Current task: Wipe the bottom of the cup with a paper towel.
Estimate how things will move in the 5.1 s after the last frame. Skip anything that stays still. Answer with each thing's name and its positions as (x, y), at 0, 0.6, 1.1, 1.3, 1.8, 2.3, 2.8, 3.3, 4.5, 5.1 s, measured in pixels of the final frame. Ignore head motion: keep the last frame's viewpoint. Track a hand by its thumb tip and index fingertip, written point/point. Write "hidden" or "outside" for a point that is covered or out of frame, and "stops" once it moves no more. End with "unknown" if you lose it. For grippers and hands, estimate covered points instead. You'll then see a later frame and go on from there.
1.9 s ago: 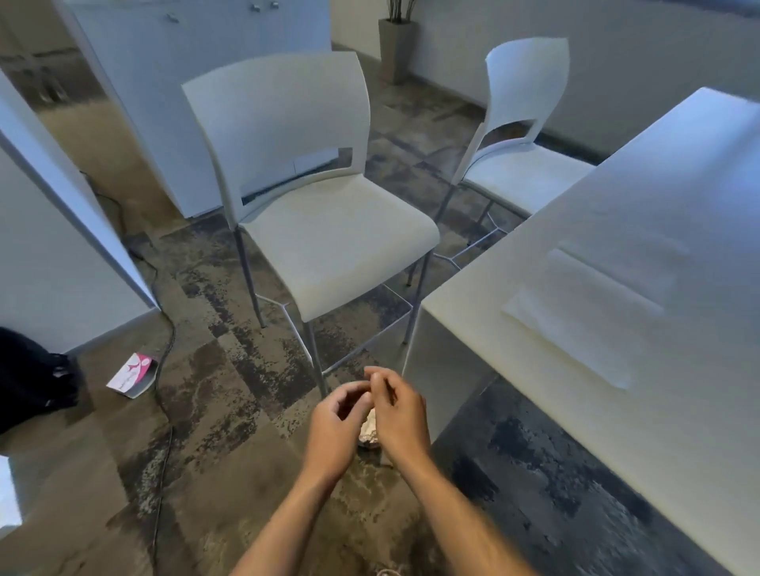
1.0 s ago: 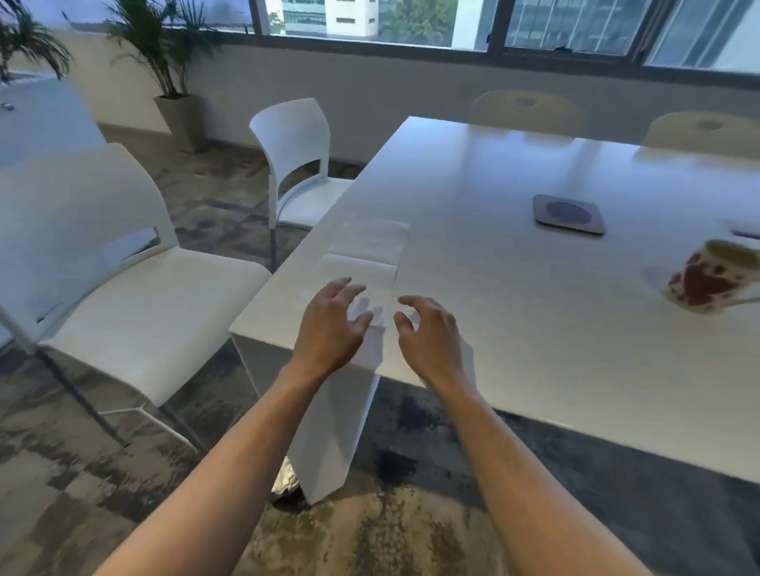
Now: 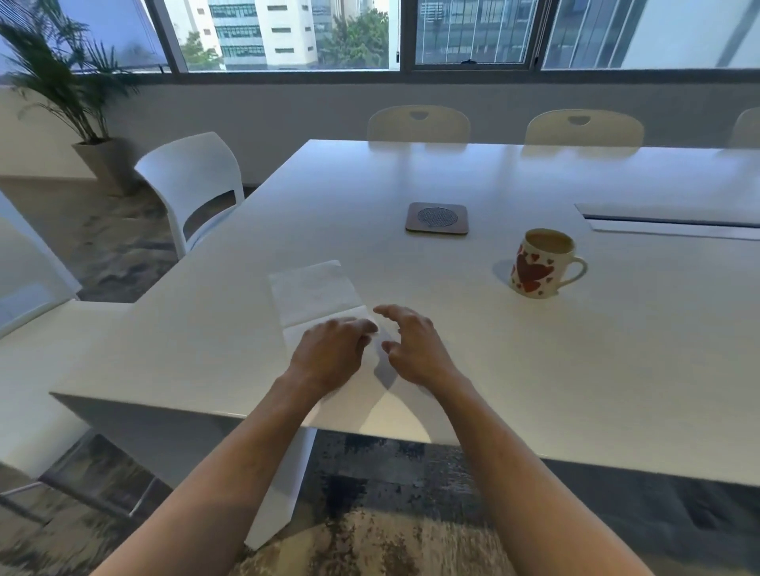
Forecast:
white paper towel: (321, 309) (409, 296) (418, 306) (422, 310) (428, 305) (440, 286) (448, 291) (444, 286) (502, 288) (499, 289)
mug with red hearts: (543, 262) (543, 262) (543, 262) (543, 262) (543, 262) (543, 262) (543, 262) (541, 263) (520, 233) (518, 237)
left hand: (370, 328)/(381, 324) (418, 243)/(407, 225) (410, 294)/(388, 272) (416, 299)/(393, 268) (427, 291)/(400, 250) (433, 270)/(436, 261) (436, 273)/(438, 261) (434, 267)/(437, 257) (485, 255)/(506, 247) (483, 258)/(504, 250)
right hand: (385, 345)/(377, 309) (441, 304)/(443, 304) (436, 304)/(455, 279) (437, 304)/(461, 287) (437, 302)/(459, 285) (503, 270)/(519, 261) (581, 262)/(584, 261) (576, 264)/(573, 270) (561, 228)/(558, 231) (558, 232)/(552, 236)

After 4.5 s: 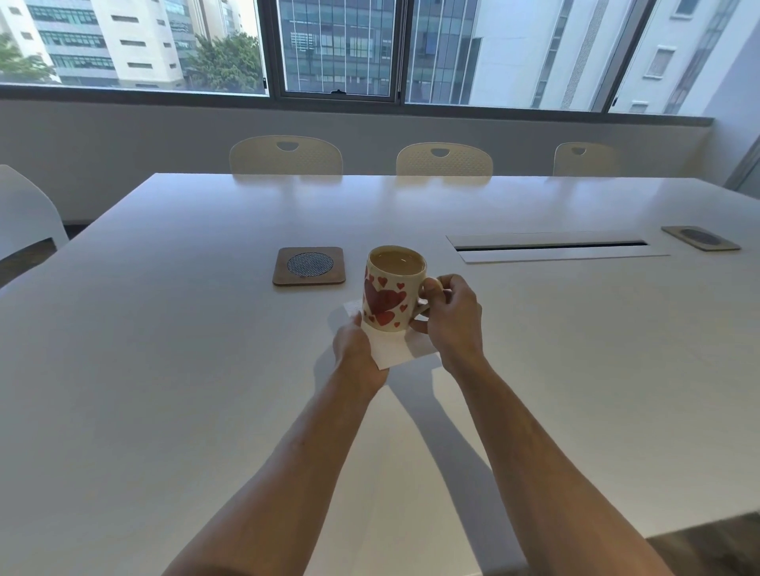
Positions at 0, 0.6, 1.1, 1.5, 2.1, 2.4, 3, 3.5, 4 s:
white paper towel: (387, 341) (385, 341) (376, 339) (357, 329) (364, 333) (373, 342) (363, 347) (349, 339) (377, 350)
mug with red hearts: (393, 289) (392, 291) (391, 293) (387, 295) (388, 283) (380, 290) (372, 301) (378, 306) (384, 301)
left hand: (360, 316)/(382, 303) (359, 318)/(381, 307) (350, 313)/(363, 310) (338, 316)/(347, 310) (331, 308)/(363, 300) (342, 311)/(378, 298) (335, 323)/(361, 316) (329, 319)/(341, 320) (345, 317)/(381, 306)
right hand: (432, 282)/(430, 285) (430, 285)/(425, 289) (428, 287)/(424, 291) (424, 288)/(422, 295) (424, 279)/(422, 285) (415, 281)/(413, 290) (407, 293)/(406, 302) (412, 297)/(412, 304) (422, 290)/(419, 300)

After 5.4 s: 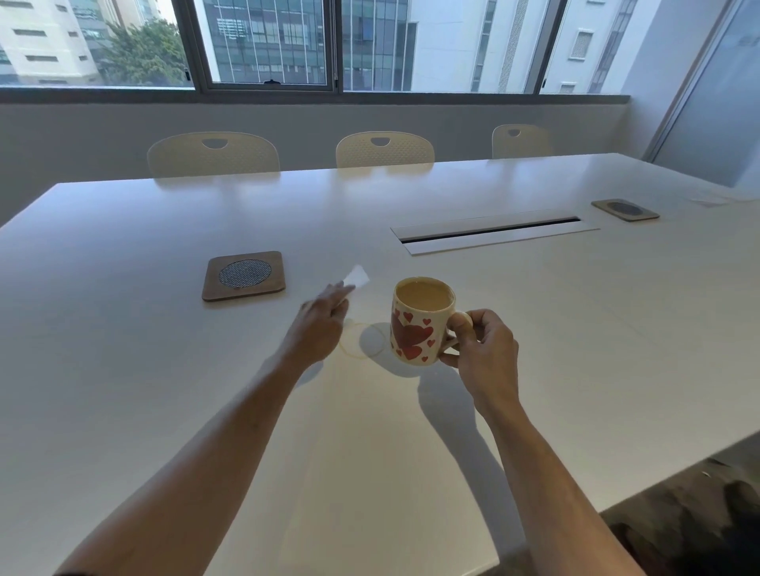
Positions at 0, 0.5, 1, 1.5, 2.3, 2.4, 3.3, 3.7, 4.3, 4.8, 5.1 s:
white paper towel: (350, 285) (357, 315) (375, 336) (382, 337) (397, 370) (389, 375) (355, 326) (386, 366) (366, 427) (363, 432) (361, 431)
mug with red hearts: (422, 321) (424, 323) (424, 319) (424, 314) (430, 311) (426, 309) (417, 313) (412, 308) (382, 310) (374, 310) (374, 310)
left hand: (343, 301)/(352, 286) (387, 345)/(381, 321) (379, 353)/(385, 362) (382, 339)/(383, 338) (393, 367)/(409, 347) (386, 372)/(401, 348) (354, 328)/(354, 309) (386, 365)/(402, 345) (369, 419)/(390, 392) (363, 424)/(386, 396) (362, 421)/(384, 398)
right hand: (460, 316)/(456, 322) (462, 319)/(459, 325) (462, 315)/(460, 319) (461, 311)/(459, 315) (466, 307)/(466, 311) (463, 305)/(462, 310) (453, 307)/(452, 311) (446, 302)/(446, 307) (413, 304)/(412, 307) (404, 306)/(404, 311) (406, 307)/(405, 308)

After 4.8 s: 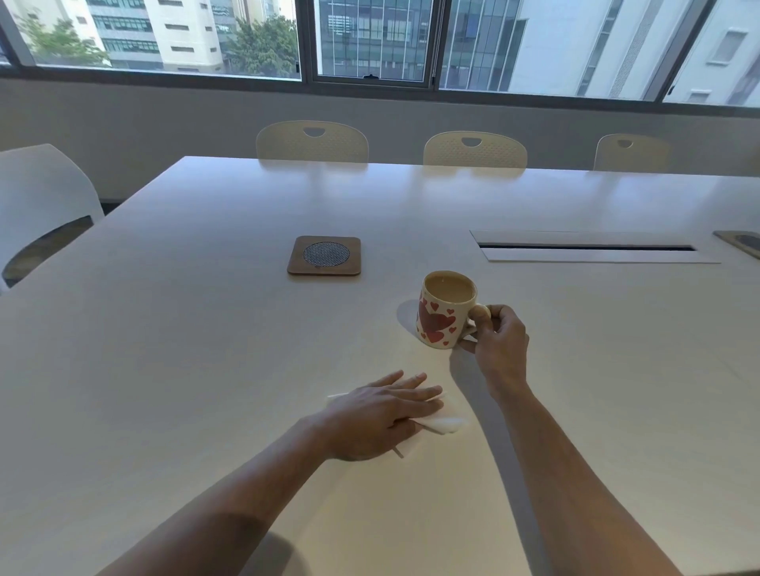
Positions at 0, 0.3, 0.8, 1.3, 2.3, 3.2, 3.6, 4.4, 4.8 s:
white paper towel: (418, 424) (416, 423) (389, 406) (359, 388) (338, 346) (309, 319) (293, 353) (293, 401) (269, 489)
left hand: (419, 416)/(446, 395) (419, 414)/(444, 397) (395, 414)/(399, 386) (282, 365)/(281, 342) (258, 349)/(254, 326) (255, 347)/(254, 326) (251, 347)/(253, 327) (266, 373)/(281, 359) (273, 468)/(299, 456)
right hand: (478, 310)/(476, 315) (479, 311)/(477, 312) (414, 365)/(412, 353) (370, 397)/(366, 377) (350, 359)/(338, 355) (322, 335)/(310, 326) (316, 368)/(298, 355) (312, 424)/(297, 408) (293, 475)/(265, 476)

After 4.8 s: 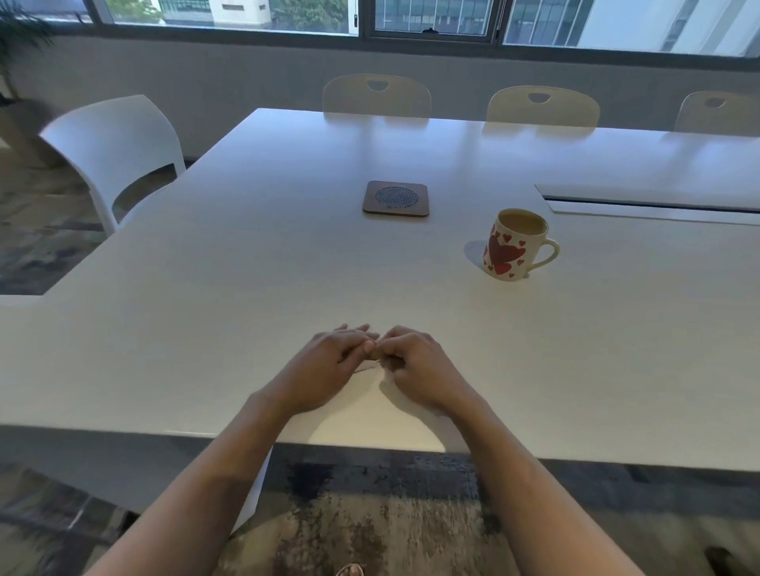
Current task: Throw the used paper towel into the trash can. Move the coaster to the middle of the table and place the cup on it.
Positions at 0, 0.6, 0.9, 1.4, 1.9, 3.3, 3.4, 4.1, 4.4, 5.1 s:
white paper towel: (369, 360) (336, 408) (255, 426) outside outside (68, 537) (68, 537) (68, 537) (68, 537) hidden
left hand: (372, 345)/(389, 343) (312, 370)/(331, 348) (226, 406)/(229, 381) outside outside (86, 539)/(74, 527) (87, 549)/(76, 533) outside outside (161, 276)/(161, 255)
right hand: (386, 355)/(363, 353) (334, 368)/(324, 368) (249, 386)/(229, 391) outside outside (108, 526)/(122, 493) (106, 536)/(117, 502) outside outside (226, 271)/(246, 249)

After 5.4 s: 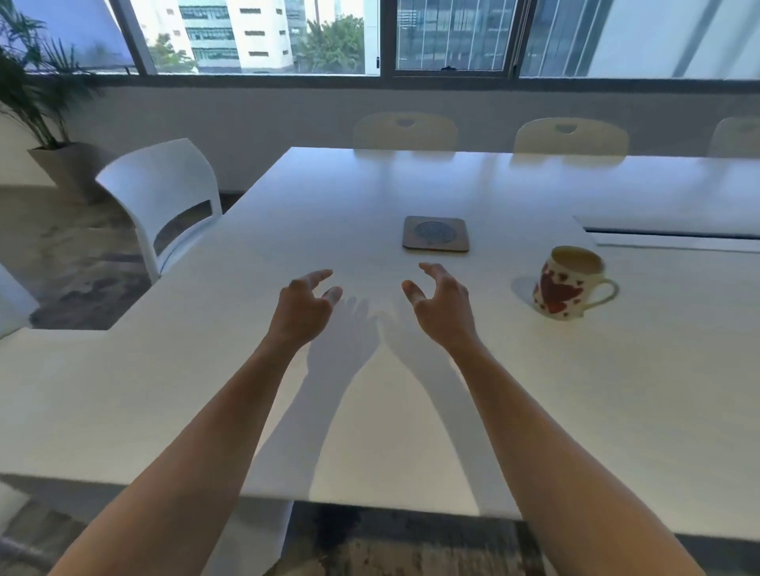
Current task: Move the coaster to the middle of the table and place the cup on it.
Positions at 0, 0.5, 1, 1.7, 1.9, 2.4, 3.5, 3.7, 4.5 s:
square wooden coaster with mesh center: (436, 234) (436, 234) (436, 234) (437, 242) (437, 250) (448, 283) (453, 311) stops
left hand: (338, 290)/(332, 273) (399, 264)/(387, 251) (412, 251)/(397, 238) (407, 242)/(403, 242) (404, 255)/(399, 253) (412, 295)/(408, 293) (416, 328)/(420, 332) (423, 331)/(419, 329) (435, 337)/(411, 304)
right hand: (407, 283)/(421, 266) (455, 259)/(470, 249) (453, 245)/(470, 240) (474, 251)/(473, 251) (478, 261)/(479, 256) (498, 299)/(499, 295) (505, 331)/(503, 327) (503, 332)/(503, 327) (606, 297)/(624, 300)

